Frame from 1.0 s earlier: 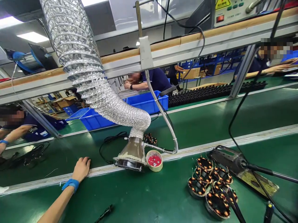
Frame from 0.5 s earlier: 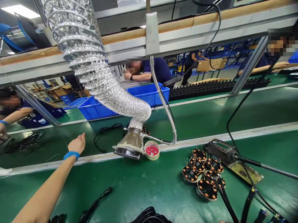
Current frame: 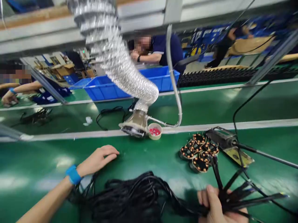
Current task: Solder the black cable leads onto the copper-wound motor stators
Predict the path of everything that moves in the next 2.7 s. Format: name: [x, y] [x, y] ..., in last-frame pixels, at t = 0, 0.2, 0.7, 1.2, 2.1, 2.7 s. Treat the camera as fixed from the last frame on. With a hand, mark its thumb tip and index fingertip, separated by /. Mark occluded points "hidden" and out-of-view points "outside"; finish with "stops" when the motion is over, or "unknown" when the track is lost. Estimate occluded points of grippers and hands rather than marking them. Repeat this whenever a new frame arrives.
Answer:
bundle of black cables: [133, 198] [127, 210] [121, 214] [110, 212] [77, 184] [66, 189]
left hand: [112, 151]/[116, 151] [97, 179]/[97, 179] outside/[89, 197] [67, 201]/[79, 188] [36, 183]/[35, 180] [37, 182]/[37, 181]
right hand: [206, 186]/[222, 198] [202, 188]/[219, 199] [203, 194]/[222, 210] [205, 198]/[217, 207] outside/[140, 213] [105, 192]/[104, 173]

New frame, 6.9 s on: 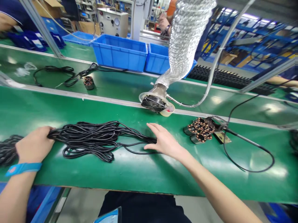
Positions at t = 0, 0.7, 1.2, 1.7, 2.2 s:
left hand: [55, 132]/[53, 130] [31, 130]/[33, 118] [49, 125]/[51, 124] [30, 117]/[30, 121] [54, 115]/[51, 115]
right hand: [144, 148]/[146, 124] [122, 140]/[120, 129] stops

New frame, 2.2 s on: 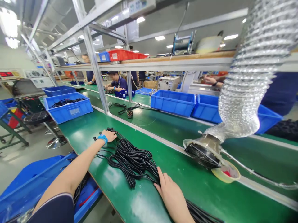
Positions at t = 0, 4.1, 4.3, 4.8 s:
bundle of black cables: [130, 160] [119, 148] [120, 148] [117, 154]
left hand: [117, 136]/[116, 135] [115, 135]/[119, 132] [111, 138]/[121, 135] [117, 149]/[127, 144]
right hand: [156, 181]/[158, 167] [160, 184]/[160, 183] [160, 184]/[159, 183] [159, 190]/[160, 191]

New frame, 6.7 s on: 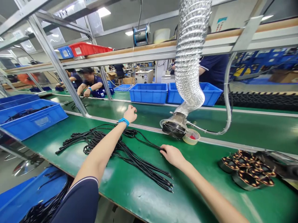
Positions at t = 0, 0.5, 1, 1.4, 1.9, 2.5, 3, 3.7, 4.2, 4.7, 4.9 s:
thin silver solder wire: [131, 99] [153, 99] [165, 146] [169, 163] [162, 166] [154, 150] [153, 146] [152, 149] [152, 144] [152, 148] [157, 142]
gray soldering iron: outside outside outside outside outside outside outside [249, 198] [193, 174] [193, 168] [190, 167]
copper-wound motor stator: [247, 180] [247, 180] [247, 180] [247, 180] [247, 180] [247, 180] [247, 180] [243, 184] [187, 165] [186, 163] [184, 163]
left hand: [135, 115]/[137, 113] [159, 111]/[163, 111] [152, 130]/[152, 125] [187, 195]/[191, 187] [169, 179]/[178, 180] [174, 164]/[170, 160] [173, 163]/[168, 164] [173, 169]/[169, 170] [169, 150]/[171, 154] [180, 157]/[175, 159] [184, 156]/[178, 159]
right hand: [162, 150]/[160, 150] [165, 137]/[170, 124] [191, 172]/[183, 172] [196, 194]/[187, 195] [204, 198]/[197, 198] outside outside [243, 187]/[240, 174] [194, 174]/[187, 165] [188, 168]/[188, 157] [186, 168]/[185, 158]

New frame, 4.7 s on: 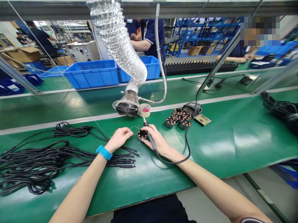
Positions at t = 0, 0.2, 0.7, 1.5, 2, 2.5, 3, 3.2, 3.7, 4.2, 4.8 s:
thin silver solder wire: [107, 136] [110, 129] [110, 126] [111, 129] [114, 127] [107, 129] [116, 132] [115, 129] [110, 121] [111, 128] [111, 127]
gray soldering iron: [149, 134] [147, 135] [147, 138] [147, 137] [147, 139] [148, 137] [151, 136] [149, 136] [143, 136] [138, 137] [145, 136]
copper-wound motor stator: [142, 134] [141, 135] [141, 135] [141, 135] [141, 135] [141, 135] [142, 135] [140, 135] [139, 134] [136, 135] [139, 135]
left hand: [135, 133]/[132, 136] [138, 130]/[135, 135] [136, 128]/[135, 133] [137, 129]/[136, 134] [139, 134]/[138, 138] [130, 127]/[130, 134] [134, 149]/[132, 151] [131, 143]/[131, 147] [131, 136]/[130, 141] [132, 134]/[131, 135] [134, 135]/[133, 139]
right hand: [143, 139]/[141, 130] [142, 139]/[140, 132] [142, 139]/[140, 131] [143, 139]/[142, 130] [143, 139]/[141, 130] [142, 139]/[141, 131] [144, 138]/[144, 130] [142, 138]/[142, 130] [137, 134]/[137, 127] [134, 137]/[135, 127] [136, 133]/[136, 126]

